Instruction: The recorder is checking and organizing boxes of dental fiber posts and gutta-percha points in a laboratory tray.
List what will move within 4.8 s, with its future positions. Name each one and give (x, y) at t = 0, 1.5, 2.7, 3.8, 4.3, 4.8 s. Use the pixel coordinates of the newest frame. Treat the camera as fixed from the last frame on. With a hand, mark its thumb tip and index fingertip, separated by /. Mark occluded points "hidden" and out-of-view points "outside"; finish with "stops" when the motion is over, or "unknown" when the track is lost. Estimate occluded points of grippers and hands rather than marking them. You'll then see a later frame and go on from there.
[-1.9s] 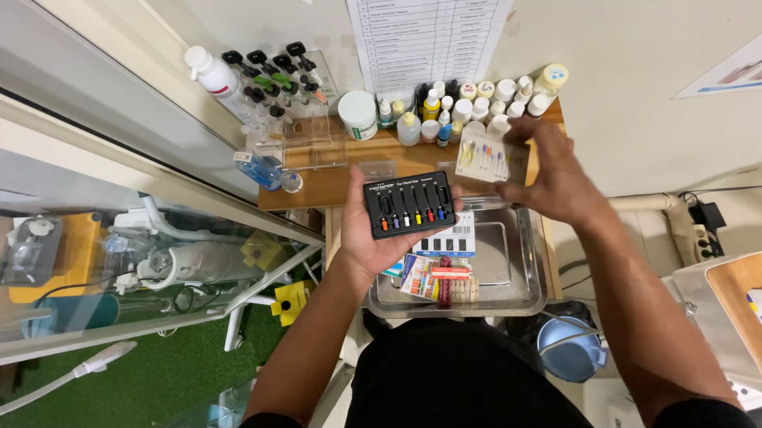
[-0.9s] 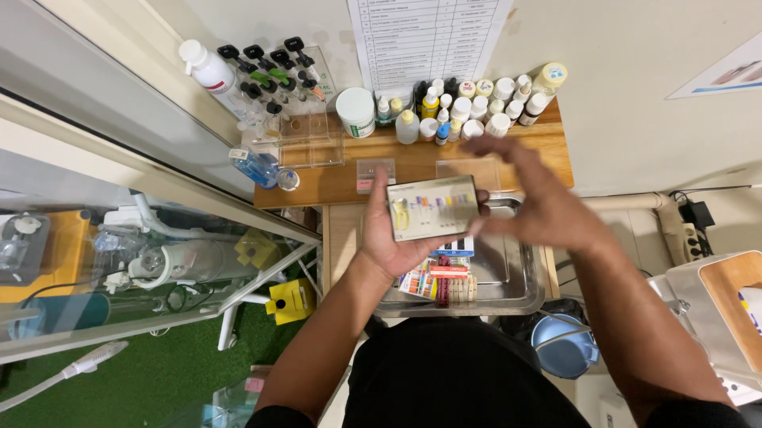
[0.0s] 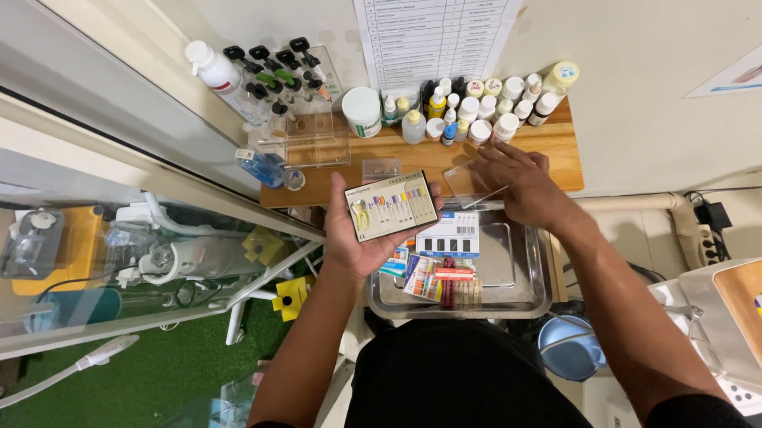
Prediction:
black case of colour-coded dental drills: (392, 207) (424, 202) (449, 213) (460, 228) (459, 227) (450, 228)
cream card with coloured post pictures: (392, 206) (424, 201) (453, 233) (460, 228) (459, 227) (450, 228)
clear lid of the drill case: (475, 182) (489, 188) (462, 240) (460, 229) (460, 228) (450, 229)
left hand: (329, 171)/(418, 177) (360, 157)/(458, 174) (383, 176)/(474, 189) (392, 179)/(469, 193) (393, 177)/(471, 188) (440, 228)/(448, 212)
right hand: (505, 200)/(472, 164) (488, 215)/(491, 178) (479, 282)/(476, 230) (489, 273)/(476, 211) (495, 270)/(467, 212) (495, 221)/(484, 208)

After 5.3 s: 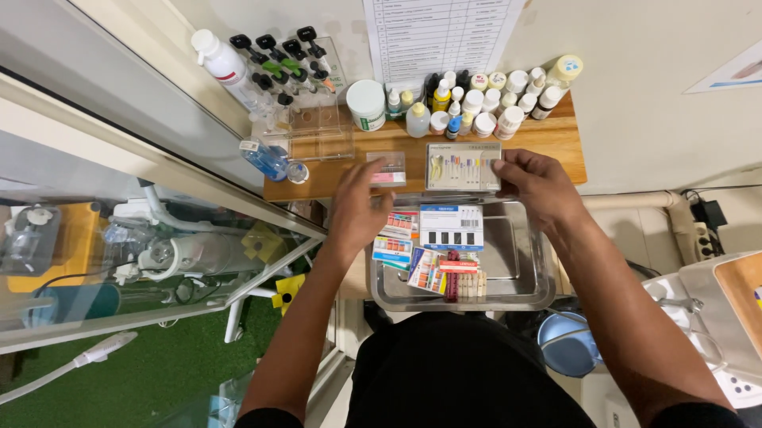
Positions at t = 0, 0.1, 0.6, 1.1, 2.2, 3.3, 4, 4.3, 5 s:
black case of colour-coded dental drills: (463, 168) (457, 170) (445, 172) (436, 175) (414, 176) (388, 177) stops
cream card with coloured post pictures: (463, 168) (457, 170) (445, 172) (436, 175) (419, 174) (393, 175) stops
clear lid of the drill case: (463, 168) (457, 170) (445, 172) (436, 175) (419, 174) (393, 175) stops
small clear box with pink label: (387, 169) (390, 171) (392, 176) (406, 174) (409, 174) (418, 186) (390, 175) stops
fiber post box with black insert: (451, 227) (451, 227) (451, 227) (451, 227) (451, 227) (488, 246) (495, 209) (467, 201) (471, 189)
blue and white Fiber Post card: (451, 227) (451, 227) (451, 227) (451, 227) (451, 227) (488, 246) (495, 209) (467, 201) (471, 189)
clear lid of the fiber post box: (451, 227) (451, 227) (451, 227) (451, 227) (451, 227) (488, 246) (495, 209) (467, 201) (471, 189)
left hand: (391, 194)/(385, 159) (393, 203)/(388, 159) (393, 195)/(396, 151) (410, 196)/(409, 147) (406, 199)/(415, 149) (428, 211)/(426, 161) (445, 212)/(448, 187) (427, 201)/(435, 174) (432, 249)/(424, 144)
right hand: (498, 162)/(488, 162) (488, 162)/(482, 162) (471, 165)/(474, 164) (456, 170)/(464, 166) (430, 174)/(439, 173) (482, 268)/(492, 223) (513, 201)/(515, 174) (478, 248)/(498, 158) (490, 236)/(502, 144)

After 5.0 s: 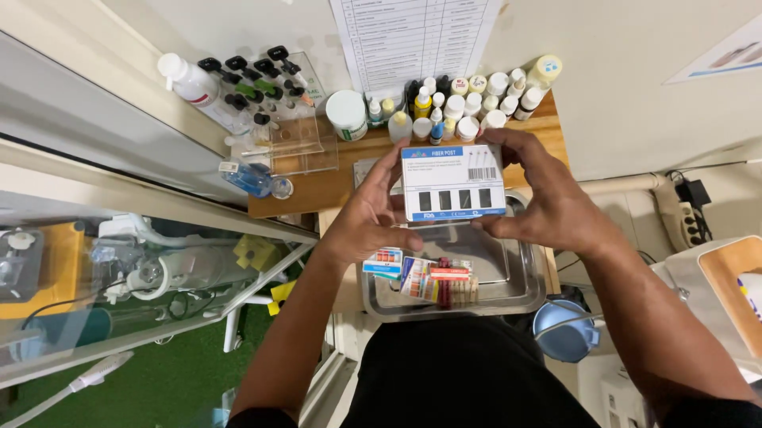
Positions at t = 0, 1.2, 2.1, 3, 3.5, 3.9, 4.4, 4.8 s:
fiber post box with black insert: (452, 183) (484, 203) (482, 201) (484, 201) (484, 203) stops
blue and white Fiber Post card: (452, 183) (484, 203) (482, 201) (484, 201) (484, 203) stops
clear lid of the fiber post box: (452, 183) (484, 203) (482, 201) (484, 201) (484, 203) stops
left hand: (422, 243)/(407, 139) (447, 257)/(430, 151) stops
right hand: (479, 226)/(485, 134) (514, 256)/(568, 148) (511, 255)/(565, 144) (510, 254)/(563, 135) (511, 257)/(563, 136) (509, 259)/(563, 136) (506, 260)/(561, 141) (505, 260)/(557, 143)

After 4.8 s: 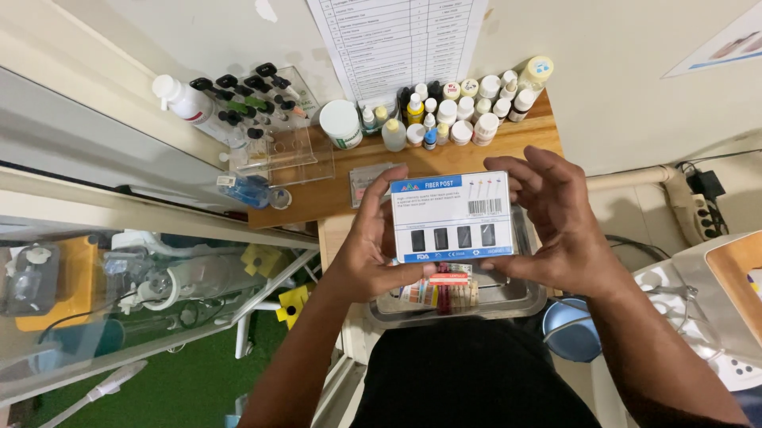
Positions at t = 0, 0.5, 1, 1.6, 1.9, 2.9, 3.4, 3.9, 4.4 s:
fiber post box with black insert: (452, 218) (456, 212) (456, 209) (456, 214) (434, 195) (463, 167) (461, 203) (484, 189) (462, 190)
blue and white Fiber Post card: (452, 218) (456, 212) (456, 209) (456, 214) (434, 192) hidden hidden hidden hidden
clear lid of the fiber post box: (452, 218) (456, 212) (456, 209) (456, 214) (434, 192) hidden hidden (484, 189) (462, 190)
left hand: (430, 269)/(403, 167) (448, 263)/(412, 150) (450, 262)/(412, 152) (453, 266)/(420, 161) (411, 217)/(414, 149) (416, 186)/(436, 170) (444, 179)/(440, 137) (453, 210)/(450, 188) (430, 184)/(416, 144)
right hand: (486, 270)/(526, 154) (481, 265)/(506, 148) (479, 259)/(514, 159) (479, 263)/(506, 169) (481, 253)/(478, 183) (518, 177)/(501, 170) (476, 224)/(466, 208) (485, 208)/(473, 196) (494, 214)/(503, 198)

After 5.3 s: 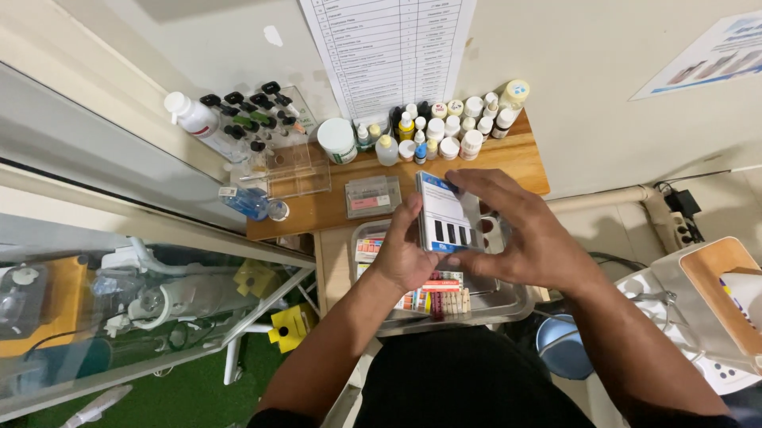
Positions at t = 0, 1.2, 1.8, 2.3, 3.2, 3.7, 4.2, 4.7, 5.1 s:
fiber post box with black insert: (449, 214) (434, 206) (445, 222) (438, 228) (436, 223) (434, 224) (424, 227) (416, 219) (418, 218)
blue and white Fiber Post card: (449, 214) (434, 206) (445, 222) (438, 228) (441, 223) (436, 223) (458, 206) (519, 183) (519, 209)
clear lid of the fiber post box: (449, 214) (434, 206) (445, 222) (438, 228) (454, 219) (462, 223) (484, 204) (541, 183) (542, 211)
left hand: (411, 198)/(444, 192) (375, 194)/(437, 184) (395, 202)/(447, 198) (420, 274)/(439, 185) (422, 260)/(436, 186) (422, 264)/(425, 183) (414, 268)/(417, 180) (407, 265)/(395, 175) (417, 271)/(394, 178)
right hand: (456, 266)/(450, 177) (453, 246)/(444, 201) (457, 268)/(454, 187) (445, 279)/(454, 198) (459, 273)/(453, 191) (477, 275)/(462, 189) (493, 263)/(482, 174) (557, 235)/(538, 166) (544, 253)/(541, 190)

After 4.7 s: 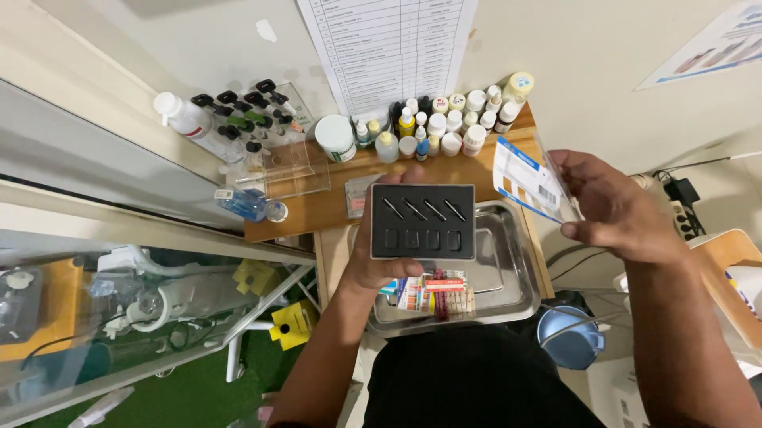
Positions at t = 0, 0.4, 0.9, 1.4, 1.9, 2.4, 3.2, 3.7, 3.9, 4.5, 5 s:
fiber post box with black insert: (423, 221) (425, 220) (425, 215) (432, 224) (445, 234) (444, 238) (414, 227) (400, 229) (402, 228) (405, 226) (412, 226)
blue and white Fiber Post card: (527, 181) (524, 204) (519, 203) (520, 209) (516, 209) (500, 205) (467, 191) stops
clear lid of the fiber post box: (550, 181) (549, 207) (546, 207) (546, 210) (533, 210) (518, 208) (483, 191) (470, 186) (471, 187) (514, 171) (501, 174)
left hand: (415, 270)/(399, 175) (425, 276)/(398, 179) (420, 269)/(400, 171) (428, 277)/(406, 178) (448, 294)/(419, 189) (450, 296)/(416, 196) (422, 280)/(386, 186) (408, 280)/(370, 189) (409, 280)/(370, 189) (412, 277)/(376, 185) (417, 278)/(382, 184)
right hand: (567, 234)/(547, 162) (551, 250)/(548, 186) (547, 250)/(543, 186) (549, 253)/(542, 190) (536, 250)/(536, 188) (523, 254)/(518, 191) (485, 228)/(483, 164) (475, 222)/(461, 161) (473, 222)/(458, 163) (532, 203)/(508, 157) (493, 203)/(480, 161)

